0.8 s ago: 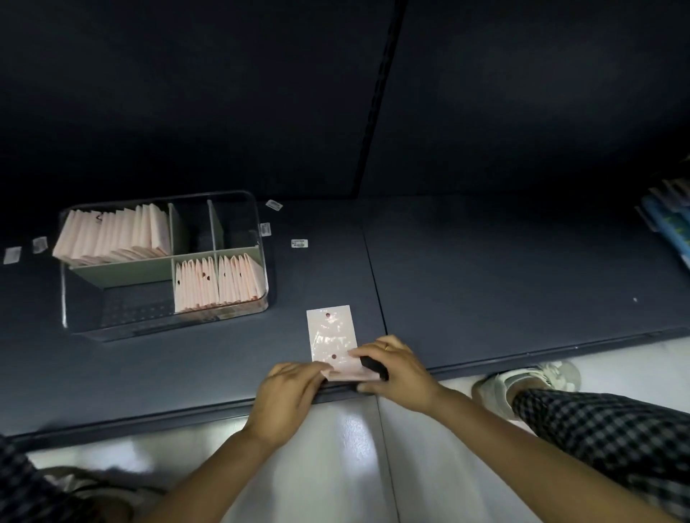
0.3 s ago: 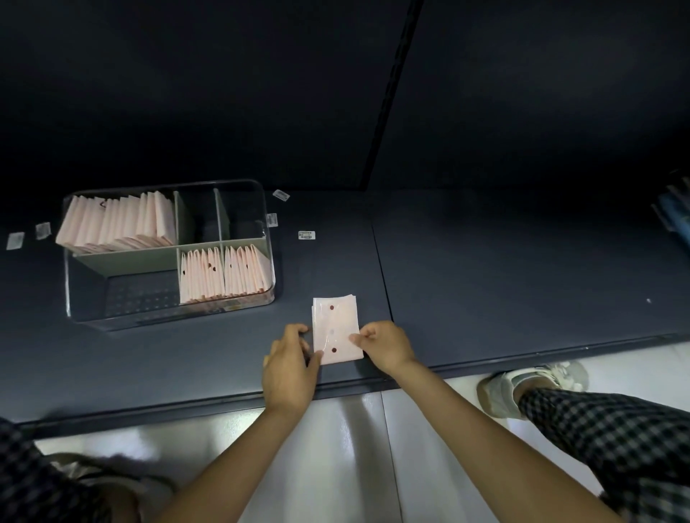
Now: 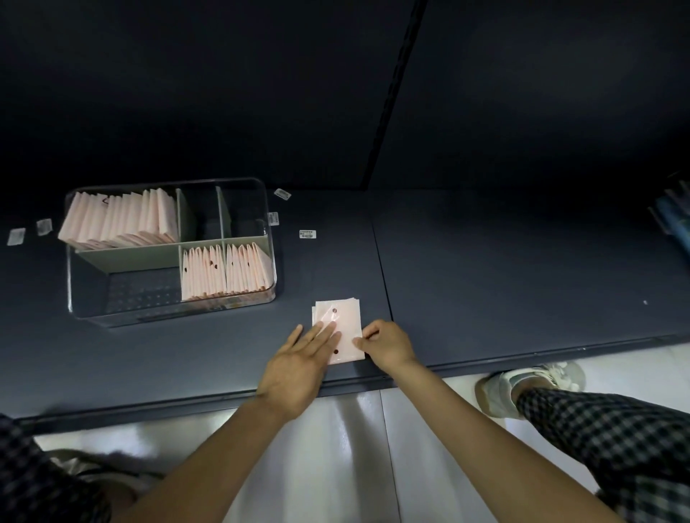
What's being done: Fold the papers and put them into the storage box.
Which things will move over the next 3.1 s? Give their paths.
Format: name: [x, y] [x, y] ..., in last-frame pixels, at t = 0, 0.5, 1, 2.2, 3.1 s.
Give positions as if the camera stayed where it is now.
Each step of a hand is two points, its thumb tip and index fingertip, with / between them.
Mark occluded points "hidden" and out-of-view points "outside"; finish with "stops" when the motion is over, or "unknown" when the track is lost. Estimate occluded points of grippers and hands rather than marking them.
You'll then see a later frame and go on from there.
pale pink paper with red dots: [339, 330] [335, 332] [257, 292] [165, 192] [165, 207]
left hand: [321, 355]/[340, 323] [316, 336]/[338, 320] [236, 291]/[219, 292] [144, 222]/[150, 216] [113, 229]/[64, 207]
right hand: [354, 338]/[362, 344] [332, 351]/[350, 304] [268, 290]/[265, 296] [143, 194]/[179, 209] [157, 206]/[184, 244]

